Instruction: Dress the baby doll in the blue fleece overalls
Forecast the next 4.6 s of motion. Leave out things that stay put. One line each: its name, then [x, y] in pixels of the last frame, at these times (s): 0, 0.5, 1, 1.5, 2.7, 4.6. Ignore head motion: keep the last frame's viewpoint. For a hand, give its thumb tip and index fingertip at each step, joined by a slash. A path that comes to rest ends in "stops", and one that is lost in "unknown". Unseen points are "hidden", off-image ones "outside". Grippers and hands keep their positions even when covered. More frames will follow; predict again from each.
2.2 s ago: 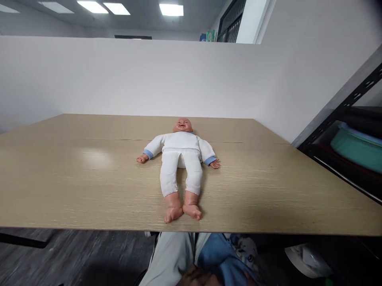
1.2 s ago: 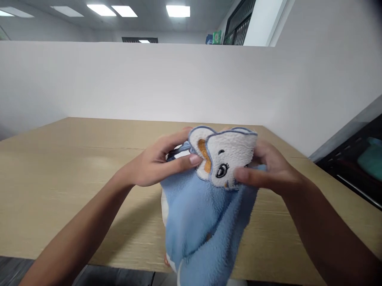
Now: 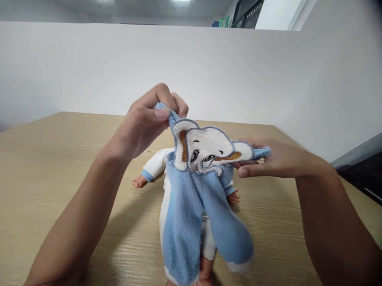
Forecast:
blue fleece elephant overalls: [203, 195] [208, 201] [209, 182] [210, 187] [222, 213] [187, 267]
left hand: [175, 111]/[166, 121] [181, 107]/[187, 122] [200, 152]/[202, 144] [199, 163]/[197, 156] [180, 221]/[200, 191] [164, 258]/[168, 245]
right hand: [238, 177]/[226, 163] [225, 186]/[225, 173] [230, 159]/[219, 136] [215, 191]/[191, 146] unknown

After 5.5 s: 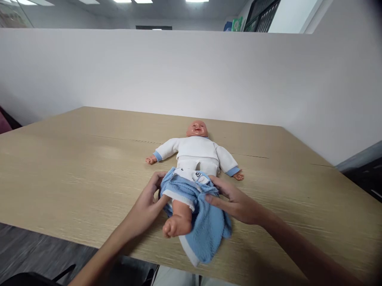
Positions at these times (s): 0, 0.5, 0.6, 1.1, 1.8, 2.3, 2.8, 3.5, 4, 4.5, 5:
blue fleece elephant overalls: [197, 207] [206, 208] [209, 207] [216, 207] [217, 204] [215, 202] [213, 198] [213, 197] [214, 203] [204, 218] [206, 224]
left hand: [173, 186]/[173, 178] [206, 194]/[196, 181] [211, 192]/[201, 181] [212, 212]/[223, 204] [217, 203]/[233, 194] [218, 195]/[226, 197] [210, 203]/[233, 186] [219, 212]/[234, 196] [208, 214]/[217, 213] [207, 213]/[205, 195] [206, 224]/[210, 196]
right hand: [205, 199]/[197, 180] [222, 189]/[212, 181] [226, 193]/[211, 182] [234, 187]/[224, 191] [234, 186]/[215, 183] [246, 218]/[212, 191] [246, 203]/[213, 192] [227, 211]/[213, 189] [237, 225]/[215, 210] [215, 226]/[216, 210] [227, 239]/[226, 224]

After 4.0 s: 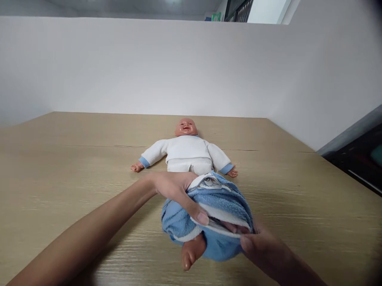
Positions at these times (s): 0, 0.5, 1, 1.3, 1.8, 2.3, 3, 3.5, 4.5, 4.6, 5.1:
blue fleece elephant overalls: [210, 213] [201, 227] [203, 233] [205, 229] [206, 220] [208, 211] [198, 201] [197, 200] [190, 197] [189, 196] [188, 188]
left hand: [204, 230]/[215, 224] [204, 222]/[200, 200] [203, 234]/[205, 200] [204, 233]/[210, 197] [205, 225]/[216, 190] [202, 219]/[203, 199] [180, 191]/[175, 180] [176, 177]/[177, 173] [167, 168]/[179, 172] [168, 168]/[178, 174] [163, 152]/[160, 162]
right hand: [238, 239]/[212, 220] [213, 235]/[213, 214] [228, 247]/[224, 229] [226, 236]/[226, 222] [230, 228]/[234, 207] [235, 216]/[228, 200] [213, 173]/[207, 173] [211, 171]/[207, 169] [209, 175]/[203, 170] [208, 175]/[203, 173] [211, 161]/[212, 159]

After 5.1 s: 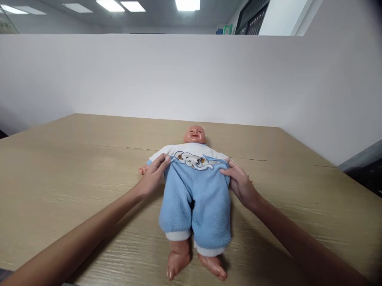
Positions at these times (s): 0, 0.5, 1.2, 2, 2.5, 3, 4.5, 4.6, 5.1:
blue fleece elephant overalls: [195, 195] [194, 193] [192, 190] [192, 186] [196, 189] [194, 194] [195, 187] [195, 187] [194, 190]
left hand: [173, 157]/[169, 167] [182, 161]/[178, 162] unknown
right hand: [220, 169]/[221, 167] [208, 169]/[213, 172] [216, 163]/[210, 165] unknown

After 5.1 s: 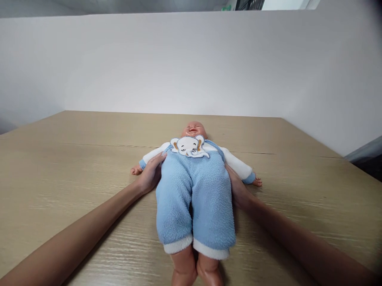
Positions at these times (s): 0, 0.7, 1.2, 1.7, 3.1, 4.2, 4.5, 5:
left hand: [170, 154]/[174, 154] [164, 150]/[164, 152] [162, 152]/[162, 152] [163, 158]/[164, 157] [166, 142]/[165, 146] unknown
right hand: [219, 162]/[212, 163] [216, 143]/[223, 155] [167, 147]/[164, 145] [169, 140]/[162, 135] [179, 141]/[183, 144] [184, 141]/[189, 142] [184, 146]/[191, 147] [195, 149]/[202, 150]

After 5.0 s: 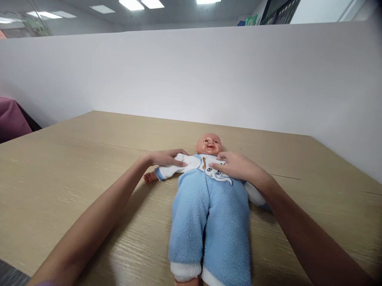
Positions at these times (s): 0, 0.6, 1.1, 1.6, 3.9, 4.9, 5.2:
blue fleece elephant overalls: [209, 207] [210, 210] [208, 213] [208, 215] [206, 215] [205, 214] [206, 211]
left hand: [184, 169]/[189, 159] [162, 170]/[164, 159] [243, 176]/[237, 164] [244, 180]/[250, 174] [228, 164]/[229, 161] [203, 171]/[202, 168] [185, 176]/[180, 182]
right hand: [210, 164]/[218, 165] [231, 175]/[238, 164] [265, 202]/[267, 189] [241, 175]/[249, 167] [241, 172]/[236, 170] [246, 203]/[241, 201] [243, 186]/[245, 195]

